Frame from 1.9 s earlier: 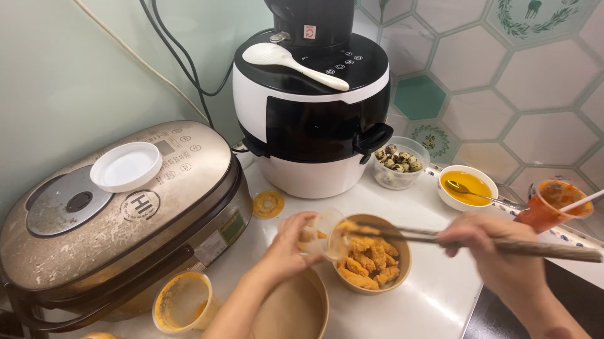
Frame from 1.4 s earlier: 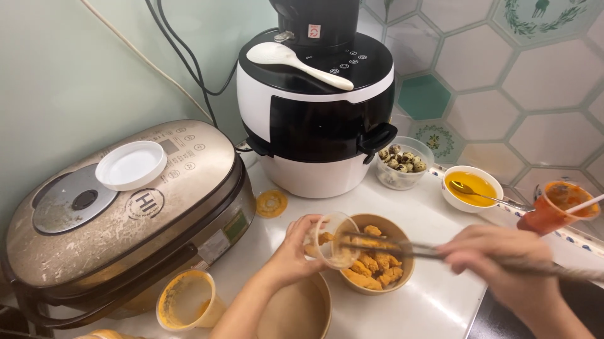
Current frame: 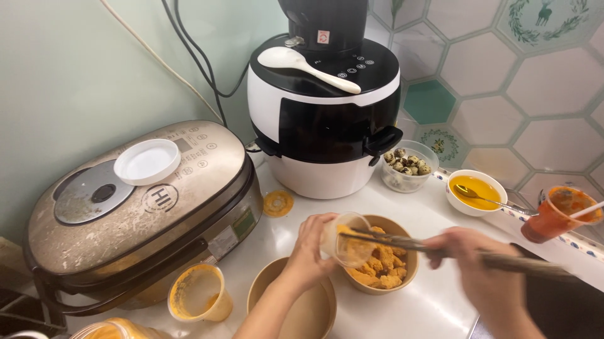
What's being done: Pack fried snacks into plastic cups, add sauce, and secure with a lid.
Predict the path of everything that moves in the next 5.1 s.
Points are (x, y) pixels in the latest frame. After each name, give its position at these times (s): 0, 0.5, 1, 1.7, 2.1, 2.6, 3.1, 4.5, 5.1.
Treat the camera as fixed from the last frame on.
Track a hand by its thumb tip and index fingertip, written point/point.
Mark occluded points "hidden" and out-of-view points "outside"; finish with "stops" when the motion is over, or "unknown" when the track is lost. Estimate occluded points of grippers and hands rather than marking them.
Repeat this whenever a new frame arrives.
clear plastic cup: (345, 240) (300, 226) outside outside outside outside outside outside outside
pair of long dark chopsticks: (453, 251) (468, 246) (236, 308) outside outside outside outside outside outside
left hand: (345, 262)/(339, 217) (314, 257)/(288, 212) outside outside outside outside outside outside outside
right hand: (456, 235)/(434, 243) (499, 229)/(472, 237) (269, 278)/(257, 283) outside outside outside outside outside outside

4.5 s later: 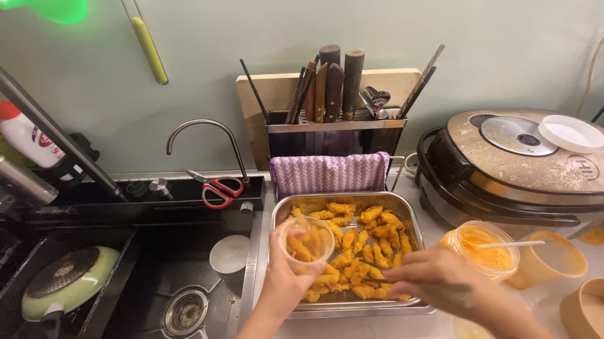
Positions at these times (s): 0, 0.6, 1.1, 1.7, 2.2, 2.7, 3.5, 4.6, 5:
clear plastic cup: (307, 245) (321, 247) (320, 247) (313, 241) (322, 246) (323, 235) (329, 247) (317, 249) (327, 251)
pair of long dark chopsticks: (425, 284) (466, 233) (446, 267) (490, 232) (465, 242) (489, 228) (464, 238) (437, 252) (434, 256)
left hand: (322, 263)/(294, 223) (347, 271)/(321, 227) (334, 266)/(304, 223) (337, 261)/(303, 209) (335, 266)/(306, 222) (344, 256)/(308, 209) (343, 268)/(314, 222) (335, 273)/(301, 225) (346, 274)/(313, 228)
right hand: (394, 290)/(385, 272) (457, 228)/(443, 223) (422, 258)/(422, 266) (484, 219)/(466, 221) (463, 224)/(448, 224) (493, 214)/(473, 212) (465, 217)/(442, 222) (418, 245)/(418, 242) (413, 246)/(419, 251)

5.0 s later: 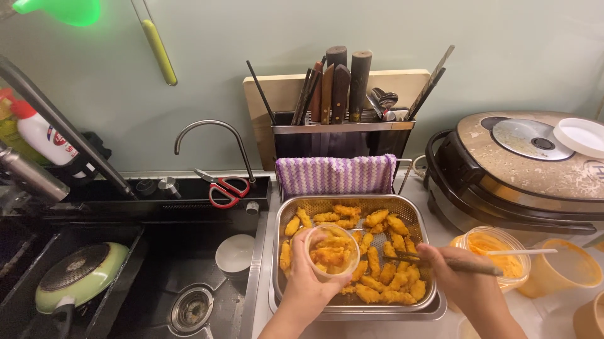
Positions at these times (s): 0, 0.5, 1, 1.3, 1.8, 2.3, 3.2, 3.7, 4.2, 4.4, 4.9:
clear plastic cup: (331, 254) (344, 253) (321, 240) (326, 245) (430, 265) (456, 283) (456, 281) (449, 274) (451, 272) (445, 272) (450, 275)
pair of long dark chopsticks: (442, 263) (467, 256) (376, 259) (364, 287) (380, 269) stops
small white plastic spoon: (519, 251) (519, 251) (519, 251) (519, 251) (525, 261) (532, 266) (550, 273) (562, 295) (546, 266) (541, 267) (541, 277)
left hand: (350, 278)/(317, 231) (360, 280)/(333, 231) (342, 261)/(311, 221) (345, 263)/(315, 222) (451, 287)/(416, 235) (479, 312)/(440, 253) (480, 310)/(441, 254) (476, 302)/(438, 248) (480, 303)/(444, 244) (466, 300)/(432, 245) (474, 301)/(437, 246)
right hand: (420, 250)/(426, 256) (472, 242)/(453, 242) (378, 292)/(373, 277) (377, 297)/(358, 277) (510, 253)/(501, 247) (545, 259)/(522, 261) (578, 285)/(555, 279) (573, 323)/(562, 307) (553, 255)/(538, 259) (537, 259)/(522, 262) (595, 274)/(558, 270)

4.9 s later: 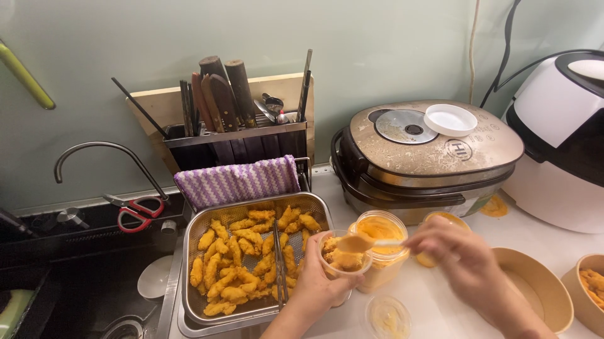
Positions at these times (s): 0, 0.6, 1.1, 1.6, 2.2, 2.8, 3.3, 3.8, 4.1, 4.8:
clear plastic cup: (343, 258) (349, 284) (359, 316) (360, 323) (356, 322) (360, 315) (359, 315) (360, 322) (352, 316) (300, 285)
small white plastic spoon: (376, 244) (396, 235) stops
clear plastic cup lid: (388, 317) (388, 317) (388, 317) (374, 320) (358, 321) (363, 312) (360, 313) (362, 320) (354, 314) (322, 252)
left hand: (361, 277)/(333, 234) (363, 308)/(345, 257) outside/(352, 284) outside/(343, 294) (342, 315)/(346, 301) (341, 306)/(345, 299) (341, 311)/(345, 292) (341, 308)/(347, 304) (328, 299)/(339, 297) (229, 267)/(270, 258)
right hand: (435, 234)/(415, 235) (415, 237)/(420, 209) (406, 333)/(413, 324) (379, 300)/(377, 286) (359, 297)/(351, 283) (368, 275)/(356, 286) (382, 291)/(366, 295) (375, 290)/(363, 299) (369, 299)/(359, 287) (363, 235)/(347, 206)

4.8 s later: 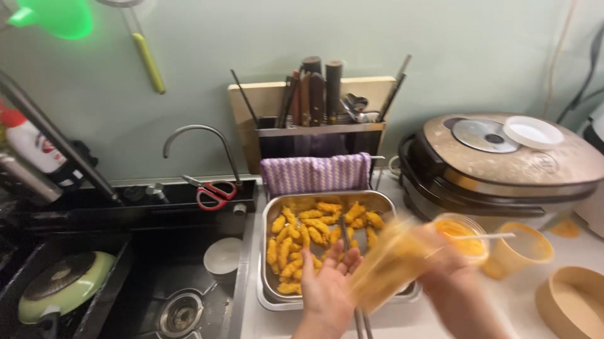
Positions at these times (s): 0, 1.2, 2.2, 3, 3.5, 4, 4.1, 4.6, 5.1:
clear plastic cup: (390, 266) (367, 268) (384, 251) (379, 263) (393, 243) (400, 231) (371, 261) (383, 257) (402, 234)
clear plastic cup lid: (415, 237) (383, 241) (405, 222) (396, 231) (417, 217) (430, 212) (389, 235) (404, 233) (432, 210)
left hand: (304, 247)/(344, 243) (296, 248)/(334, 243) (305, 244)/(338, 243) (315, 242)/(339, 242) (318, 245)/(339, 246) (326, 246)/(340, 248) (337, 242)/(347, 244) (347, 250)/(377, 279) (307, 248)/(344, 245)
right hand: (465, 225)/(439, 198) (417, 245)/(399, 229) (420, 244)/(402, 226) (419, 239)/(402, 225) (419, 241)/(403, 226) (424, 229)/(408, 217) (409, 238)/(401, 221) (412, 248)/(406, 210) (432, 233)/(408, 222)

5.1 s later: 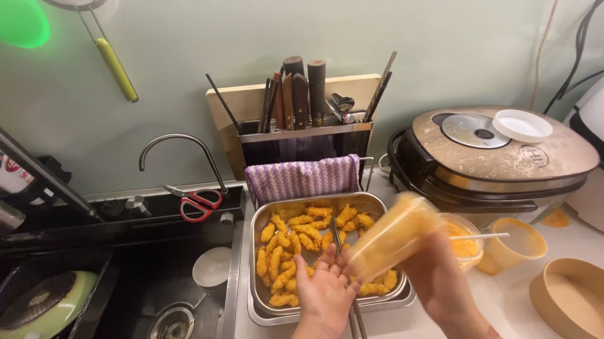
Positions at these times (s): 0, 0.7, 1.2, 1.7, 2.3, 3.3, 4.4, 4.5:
clear plastic cup: (393, 237) (393, 246) (389, 242) (392, 243) (365, 274) (360, 270) (355, 254) (356, 254)
clear plastic cup lid: (421, 211) (416, 218) (413, 215) (417, 214) (382, 242) (379, 241) (374, 234) (369, 227)
left hand: (296, 257)/(334, 251) (296, 258)/(331, 253) (300, 258)/(333, 254) (290, 261)/(327, 253) (297, 256)/(330, 252) (295, 255)/(327, 251) (366, 278)/(339, 247) (343, 268)/(342, 257)
right hand: (422, 235)/(397, 223) (422, 240)/(396, 225) (413, 239)/(395, 223) (422, 238)/(397, 223) (414, 246)/(392, 232) (402, 246)/(384, 232) (388, 255)/(386, 224) (395, 258)/(389, 219)

